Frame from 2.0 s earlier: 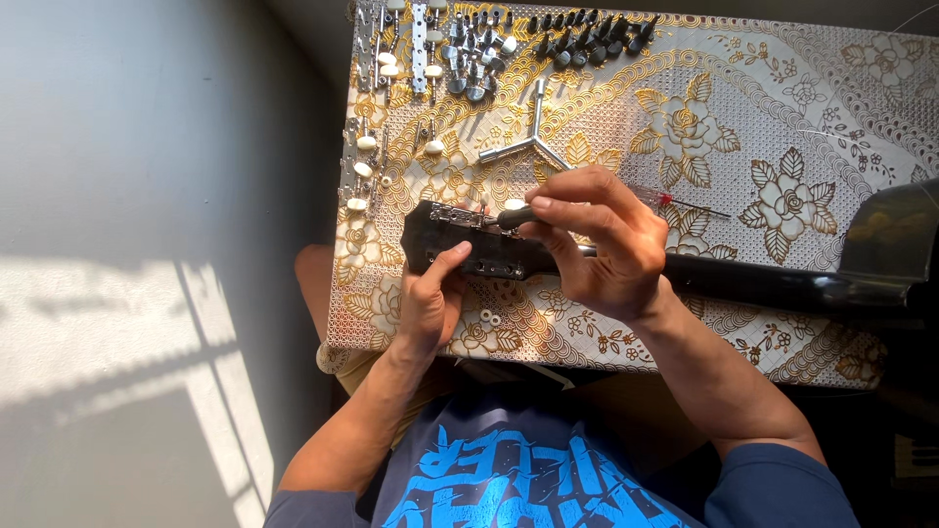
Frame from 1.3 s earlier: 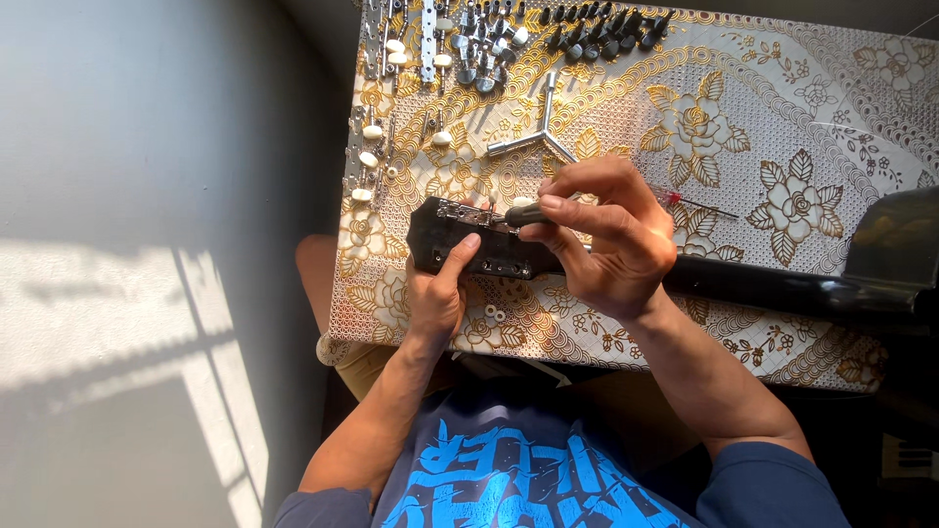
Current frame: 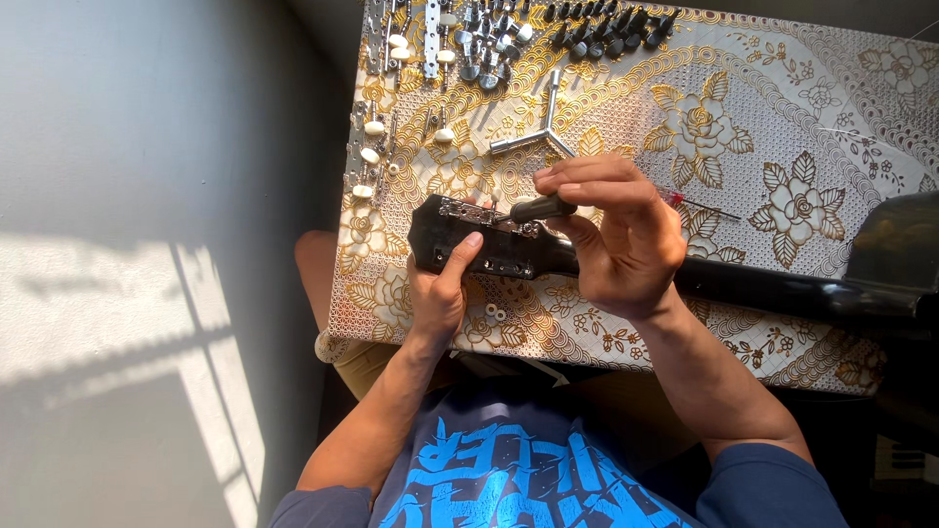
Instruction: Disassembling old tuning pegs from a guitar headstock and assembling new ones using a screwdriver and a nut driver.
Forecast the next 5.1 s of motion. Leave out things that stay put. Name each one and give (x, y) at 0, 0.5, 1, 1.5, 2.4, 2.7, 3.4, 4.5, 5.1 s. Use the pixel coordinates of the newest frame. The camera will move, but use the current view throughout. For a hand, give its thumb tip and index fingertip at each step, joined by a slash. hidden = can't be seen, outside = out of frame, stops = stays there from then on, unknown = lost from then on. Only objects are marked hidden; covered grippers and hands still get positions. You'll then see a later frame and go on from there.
left hand: (473, 234)/(460, 203) (472, 235)/(461, 203) (477, 234)/(468, 203) (476, 232)/(467, 201) (390, 226)/(380, 208) (472, 229)/(456, 212) (500, 223)/(497, 218) (490, 234)/(495, 221) (493, 234)/(494, 221)
right hand: (546, 212)/(556, 195) (551, 213)/(559, 197) (538, 223)/(559, 196) (539, 221)/(557, 202) (537, 223)/(544, 211) (535, 227)/(542, 211) (539, 221)/(542, 203) (538, 229)/(548, 210) (541, 225)/(551, 213)

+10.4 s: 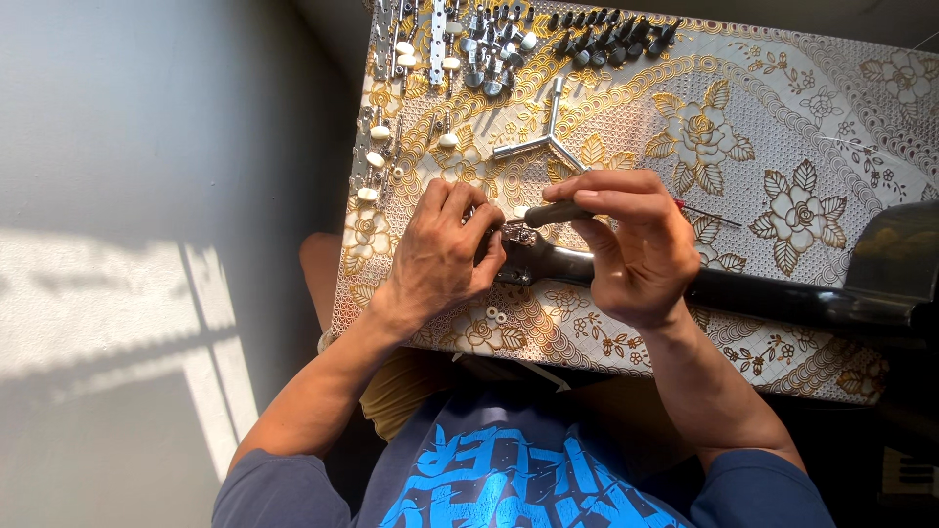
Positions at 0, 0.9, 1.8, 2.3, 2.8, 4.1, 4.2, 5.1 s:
black-handled screwdriver: (552, 214) (638, 229) (638, 229) (638, 229) (638, 229) hidden hidden (600, 217)
tuning peg with white knob: hidden (500, 209) (511, 210) (509, 214) (511, 214) (452, 157) (453, 160) (457, 167)
left hand: (491, 234)/(495, 224) (502, 234)/(499, 226) (423, 164)/(417, 159) (436, 158)/(437, 150) (422, 161)/(439, 146) (426, 169)/(422, 159) (425, 170)/(423, 162) (529, 262)/(534, 227)
right hand: (571, 215)/(572, 200) (521, 223)/(516, 216) (513, 207)/(508, 198) (512, 213)/(509, 201) (509, 214)/(507, 203) (468, 167)/(470, 172) (463, 175)/(467, 175) (596, 233)/(603, 209)

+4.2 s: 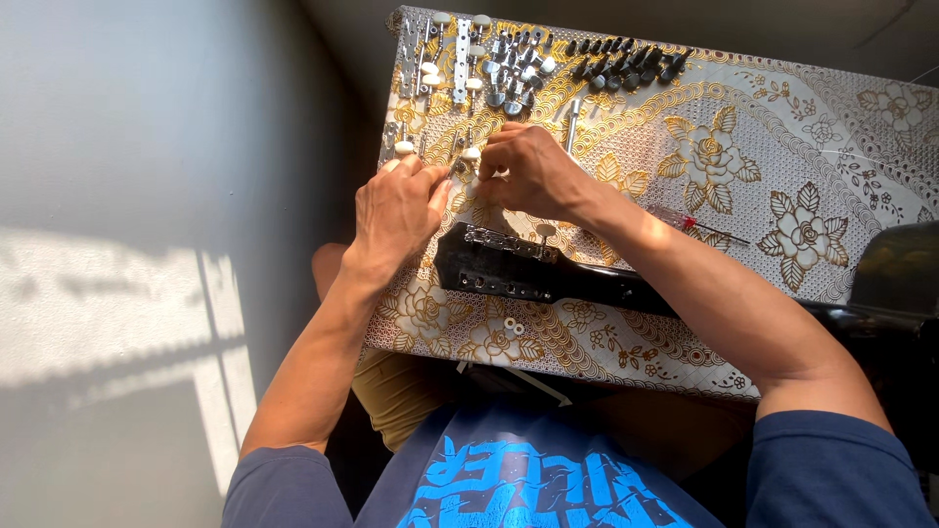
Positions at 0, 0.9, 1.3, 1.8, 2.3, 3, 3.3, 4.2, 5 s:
black-handled screwdriver: hidden (623, 231) (691, 206) (623, 247) (611, 248) (602, 248) (601, 249) (574, 243) (569, 233)
left hand: (448, 183)/(446, 175) (554, 273)/(560, 239) (550, 274)/(550, 232) (545, 265)/(550, 247) (546, 265)/(548, 246) (536, 263)/(533, 252) (537, 262)/(532, 252) (538, 259)/(531, 252) (527, 256)/(520, 239)
right hand: (483, 189)/(487, 189) (612, 247)/(620, 224) (657, 213)/(680, 163) (599, 257)/(630, 224) (592, 255)/(618, 227) (583, 252)/(602, 233) (585, 250)/(601, 235) (618, 231)/(585, 287) (616, 229)/(590, 240)

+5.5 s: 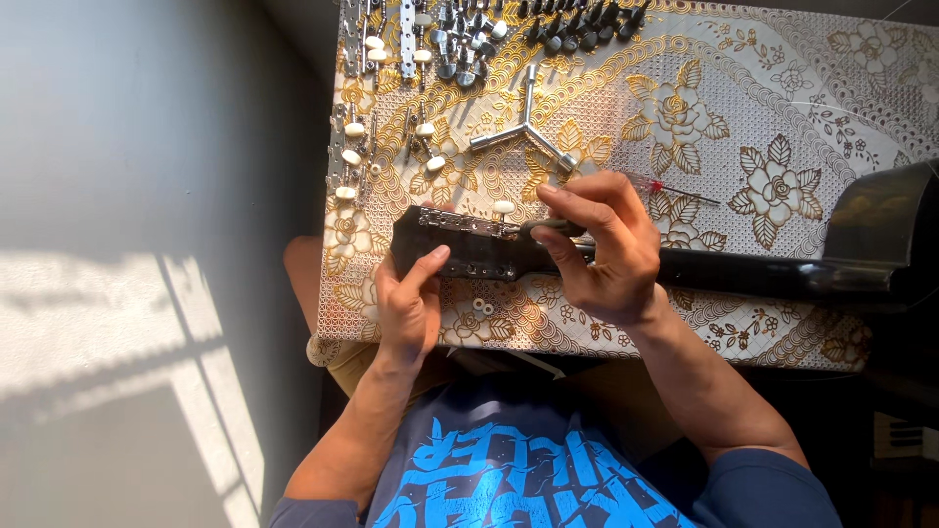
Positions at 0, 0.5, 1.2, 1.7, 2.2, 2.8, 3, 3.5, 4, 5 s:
black-handled screwdriver: (546, 229) (554, 219) (564, 210) (568, 217) (572, 212) (562, 218) stops
left hand: (446, 244)/(432, 219) (481, 243)/(455, 203) (498, 231)/(489, 202) (505, 233)/(497, 196) (500, 235)/(492, 197) stops
right hand: (536, 226)/(544, 188) (542, 217)/(554, 173) (576, 214)/(582, 190) (572, 233)/(595, 211) (587, 222)/(600, 200) (568, 236)/(592, 211) (593, 222)/(603, 204) (584, 225)/(592, 204) (575, 239)/(591, 213) (583, 229)/(592, 210)

